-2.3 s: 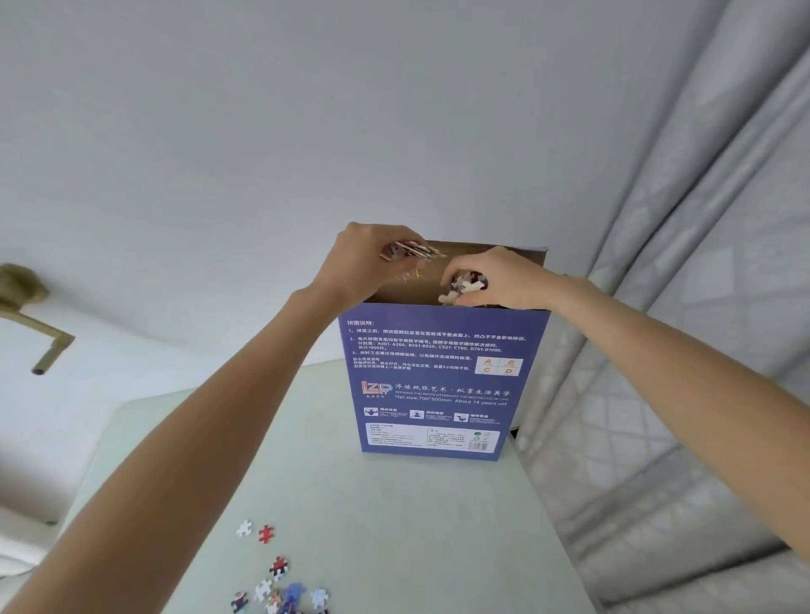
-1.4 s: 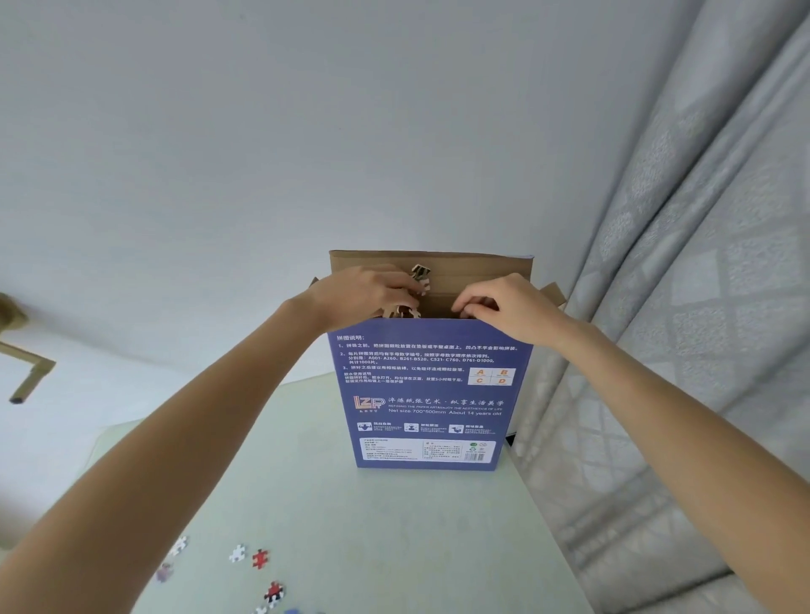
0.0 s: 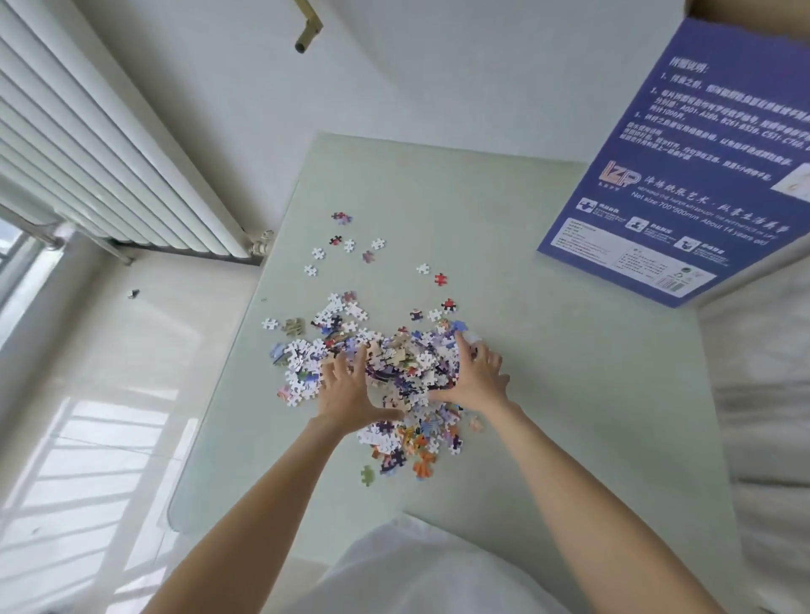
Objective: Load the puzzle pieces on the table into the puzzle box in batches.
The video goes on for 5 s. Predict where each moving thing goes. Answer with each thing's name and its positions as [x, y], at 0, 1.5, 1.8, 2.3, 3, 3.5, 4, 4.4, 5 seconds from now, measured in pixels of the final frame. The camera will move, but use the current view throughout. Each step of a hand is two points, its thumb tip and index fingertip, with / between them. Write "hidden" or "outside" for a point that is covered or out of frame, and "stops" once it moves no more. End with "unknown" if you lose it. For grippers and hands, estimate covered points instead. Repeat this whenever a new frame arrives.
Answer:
handful of puzzle pieces: hidden [384, 364] [383, 360] [372, 353] [509, 257] outside hidden hidden hidden
handful of puzzle pieces: hidden [435, 367] [434, 371] [446, 367] [642, 255] outside hidden hidden hidden
white puzzle piece: hidden hidden hidden hidden hidden hidden [791, 283] [791, 283] [698, 321]
left hand: [405, 416]/[364, 345] [394, 375]/[391, 346] [386, 357]/[387, 336] [383, 354]/[382, 350] [515, 264]/[517, 255] [790, 5]/outside [799, 22]/[779, 32] [782, 37]/[790, 23] [533, 343]/[529, 313]
right hand: [424, 395]/[457, 330] [427, 372]/[433, 358] [426, 381]/[430, 358] [437, 369]/[439, 355] [622, 257]/[622, 233] outside outside outside [673, 343]/[687, 322]

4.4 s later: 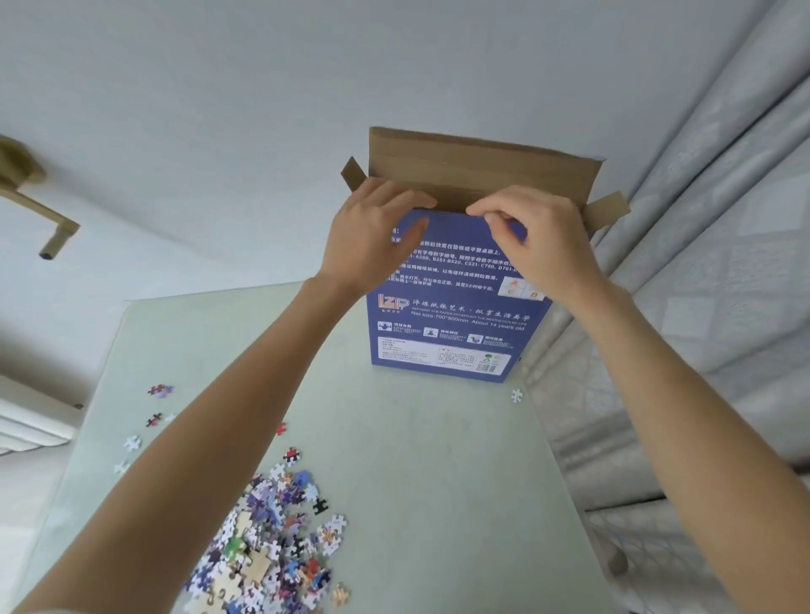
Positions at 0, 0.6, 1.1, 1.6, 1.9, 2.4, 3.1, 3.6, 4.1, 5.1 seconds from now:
handful of puzzle pieces: hidden hidden hidden hidden hidden [226, 606] [231, 605] [203, 597] [280, 432] [454, 190]
handful of puzzle pieces: hidden hidden hidden hidden hidden [240, 570] [280, 549] [295, 556] [406, 410] [506, 193]
pile of loose puzzle pieces: [266, 544] [266, 544] [266, 544] [238, 571] [237, 571] [234, 568] [246, 569] stops
left hand: [420, 216]/[424, 203] [380, 472]/[372, 439] [291, 547]/[275, 507] outside/[216, 532] outside/[229, 546] outside/[220, 557] outside/[233, 581] [217, 600]/[214, 583] [285, 439]/[279, 427] [449, 198]/[455, 186]
right hand: [493, 206]/[474, 207] [510, 419]/[517, 394] [325, 538]/[328, 507] outside/[256, 518] [243, 608]/[243, 527] [227, 599]/[229, 541] [270, 564]/[269, 540] [281, 574]/[281, 548] [390, 427]/[380, 399] [500, 212]/[511, 201]

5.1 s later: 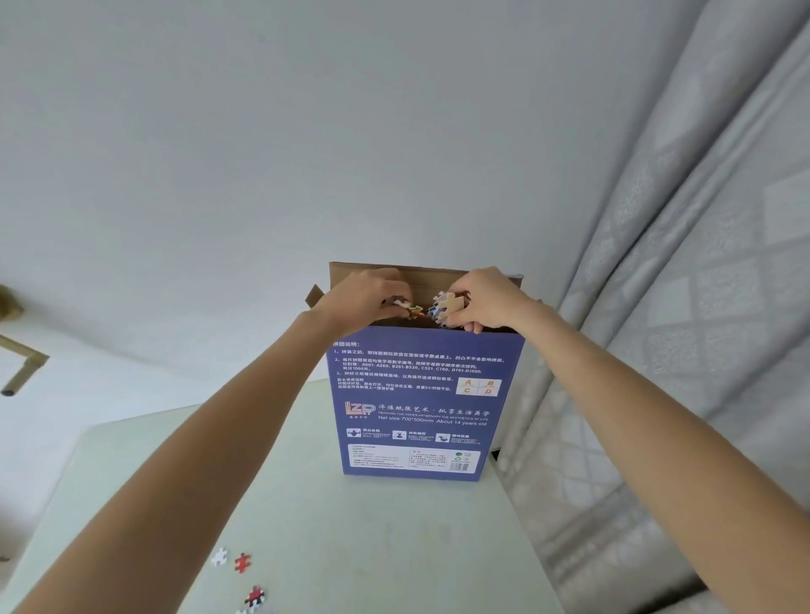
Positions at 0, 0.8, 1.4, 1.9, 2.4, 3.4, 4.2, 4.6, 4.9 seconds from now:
handful of puzzle pieces: hidden hidden hidden hidden hidden outside outside outside [306, 505]
pile of loose puzzle pieces: [253, 603] [253, 603] [253, 603] outside outside outside outside stops
left hand: [402, 313]/[405, 303] [396, 319]/[387, 317] [282, 405]/[290, 393] outside outside outside outside outside outside
right hand: [446, 322]/[453, 313] [421, 318]/[412, 303] [359, 417]/[352, 412] outside outside outside outside outside [280, 524]/[275, 494]

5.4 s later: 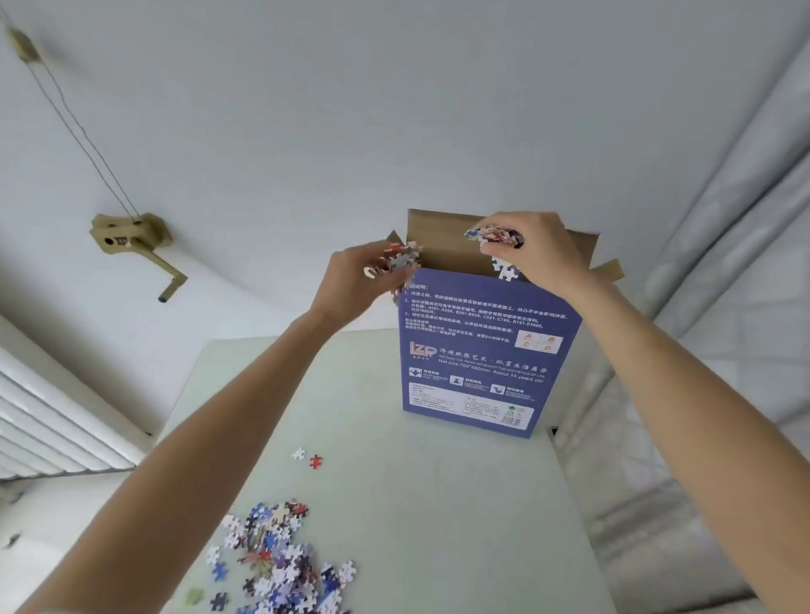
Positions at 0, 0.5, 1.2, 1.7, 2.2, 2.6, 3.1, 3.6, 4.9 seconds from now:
handful of puzzle pieces: [396, 260] [463, 244] [472, 257] hidden hidden hidden hidden hidden hidden
handful of puzzle pieces: [497, 243] [506, 255] [519, 261] [508, 261] hidden hidden hidden hidden hidden
purple puzzle piece: hidden [445, 420] [445, 420] [445, 420] [445, 420] [445, 420] [428, 424] hidden hidden
left hand: [407, 274]/[404, 266] [474, 251]/[475, 240] [490, 257]/[478, 245] [475, 268]/[474, 262] [452, 257]/[458, 258] [380, 381]/[387, 370] [280, 478]/[277, 453] [213, 462]/[198, 437] [206, 477]/[195, 451]
right hand: [483, 247]/[475, 232] [492, 267]/[492, 252] [504, 268]/[502, 255] [490, 266]/[487, 257] [485, 256]/[484, 253] [442, 405]/[434, 399] [404, 457]/[411, 437] [286, 457]/[287, 434] [275, 476]/[281, 440]

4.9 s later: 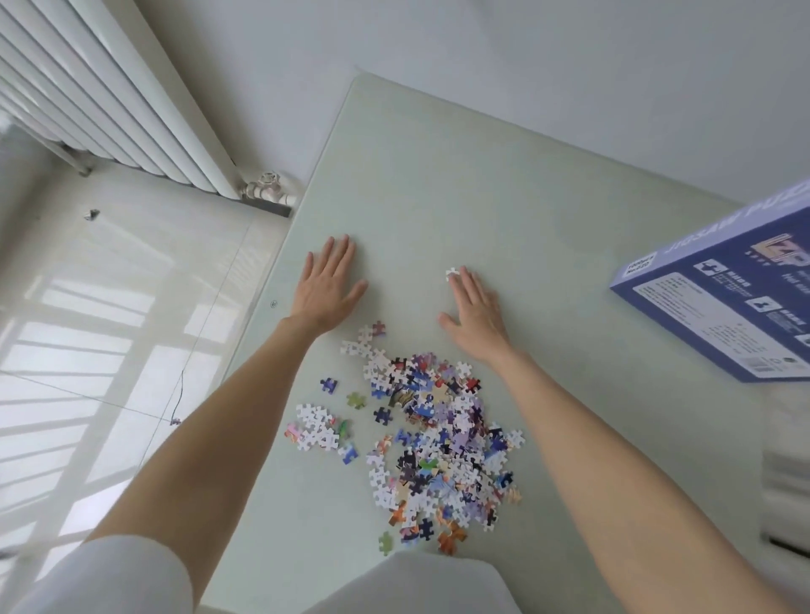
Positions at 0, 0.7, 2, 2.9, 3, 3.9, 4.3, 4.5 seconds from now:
handful of puzzle pieces: hidden hidden [420, 467] [423, 454] [420, 452] outside outside outside
handful of puzzle pieces: hidden hidden [441, 459] [474, 457] [485, 457] outside outside outside
left hand: [362, 279]/[348, 240] [376, 450]/[348, 386] [428, 482]/[422, 440] [427, 464]/[421, 449] [424, 463]/[417, 449] outside outside outside
right hand: [443, 310]/[455, 269] [478, 486]/[524, 415] [440, 475]/[442, 439] [461, 466]/[467, 439] [473, 466]/[479, 439] outside outside outside

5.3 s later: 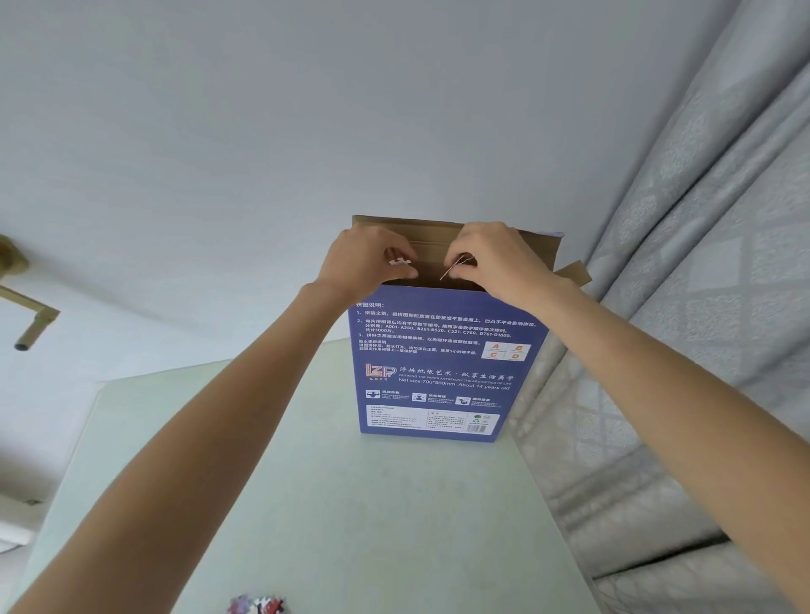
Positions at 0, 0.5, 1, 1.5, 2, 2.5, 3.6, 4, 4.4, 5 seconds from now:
handful of puzzle pieces: hidden hidden hidden hidden outside outside outside outside [243, 557] [415, 261]
handful of puzzle pieces: hidden hidden hidden hidden outside outside outside outside [346, 567] [490, 253]
pile of loose puzzle pieces: [257, 606] [257, 606] [257, 606] outside outside outside outside stops
left hand: [414, 273]/[413, 259] [395, 262]/[396, 267] [222, 529]/[231, 508] outside outside outside outside outside [255, 563]/[253, 554] [419, 270]/[408, 267]
right hand: [450, 269]/[448, 266] [442, 262]/[439, 261] [330, 525]/[318, 503] outside/[257, 565] outside outside outside outside [322, 583]/[323, 544] [475, 258]/[478, 236]

